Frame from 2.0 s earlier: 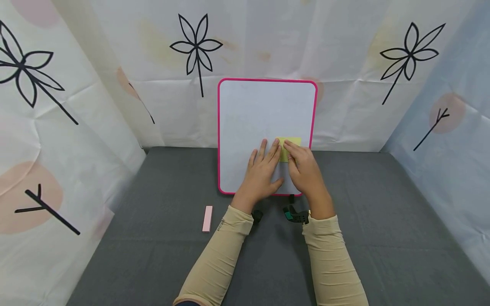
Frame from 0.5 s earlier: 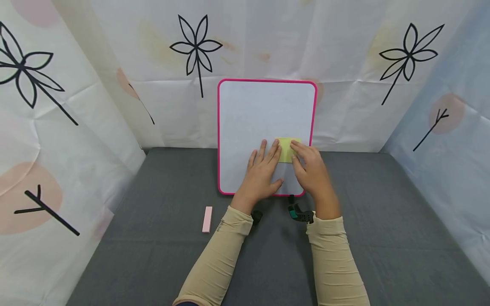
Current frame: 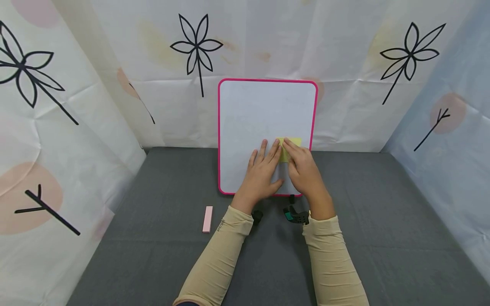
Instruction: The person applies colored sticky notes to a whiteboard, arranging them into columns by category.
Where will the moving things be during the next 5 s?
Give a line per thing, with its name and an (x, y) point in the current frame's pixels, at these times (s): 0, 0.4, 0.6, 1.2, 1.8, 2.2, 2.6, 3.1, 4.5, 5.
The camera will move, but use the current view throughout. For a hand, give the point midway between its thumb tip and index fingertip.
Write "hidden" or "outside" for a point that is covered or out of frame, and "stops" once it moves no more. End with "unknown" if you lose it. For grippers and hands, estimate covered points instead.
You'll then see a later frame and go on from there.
right hand: (287, 150) (289, 149) (294, 149) (301, 148) (300, 148) (299, 148) (295, 149) (289, 163) (323, 217) (324, 226)

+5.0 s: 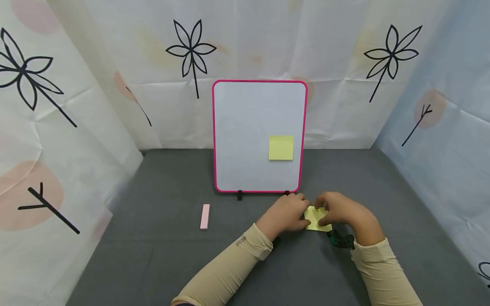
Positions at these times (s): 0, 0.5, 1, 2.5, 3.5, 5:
yellow sticky note: (317, 218) (316, 217) (312, 214) stops
left hand: (307, 218) (304, 220) (302, 221) stops

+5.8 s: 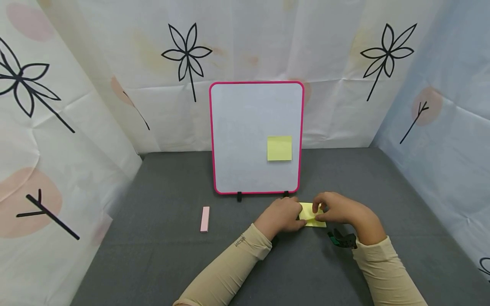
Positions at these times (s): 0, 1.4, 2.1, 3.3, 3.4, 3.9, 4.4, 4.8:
left hand: (300, 223) (302, 218) (306, 216) (311, 228) (311, 229) (310, 231) stops
right hand: (315, 220) (315, 211) (316, 210) (318, 208) stops

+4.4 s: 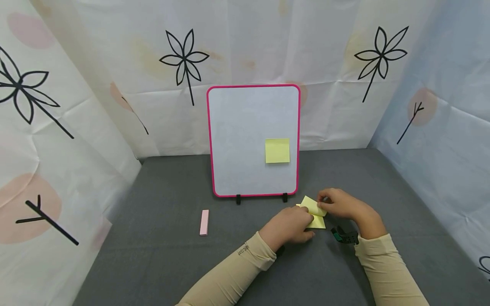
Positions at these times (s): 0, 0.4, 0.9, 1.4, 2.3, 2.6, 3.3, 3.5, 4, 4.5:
right hand: (317, 208) (318, 207) (318, 207) (318, 206) (319, 204) (318, 203) (319, 201) (319, 201) (320, 200) (322, 198)

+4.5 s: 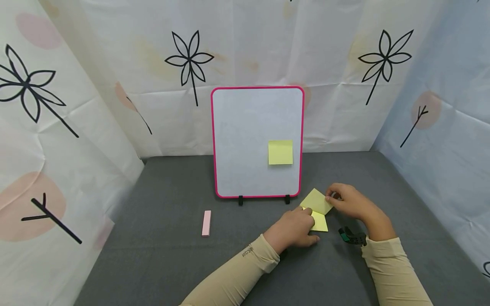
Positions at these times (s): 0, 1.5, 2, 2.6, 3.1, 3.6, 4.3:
yellow sticky note: (317, 201) (320, 196) (325, 188) (326, 186) stops
yellow sticky note pad: (315, 220) (315, 219) (316, 219) (315, 219) (317, 219) (317, 219) (303, 217)
left hand: (312, 239) (312, 238) (312, 238) (311, 238) (313, 234) (312, 231) (307, 229)
right hand: (325, 200) (330, 195) (334, 190) (336, 188) stops

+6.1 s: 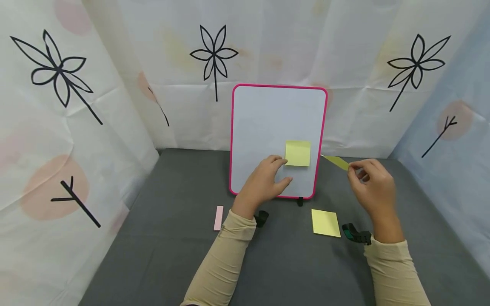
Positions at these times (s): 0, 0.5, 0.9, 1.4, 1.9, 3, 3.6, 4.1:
yellow sticky note: (337, 162) (325, 146) (315, 131) (307, 117) (305, 119) (302, 121) (302, 123) (302, 125)
left hand: (288, 172) (284, 167) (281, 166) (280, 164) unknown
right hand: (352, 167) (336, 151) (328, 136) (321, 125) (317, 125) (311, 129) (309, 132) (308, 134)

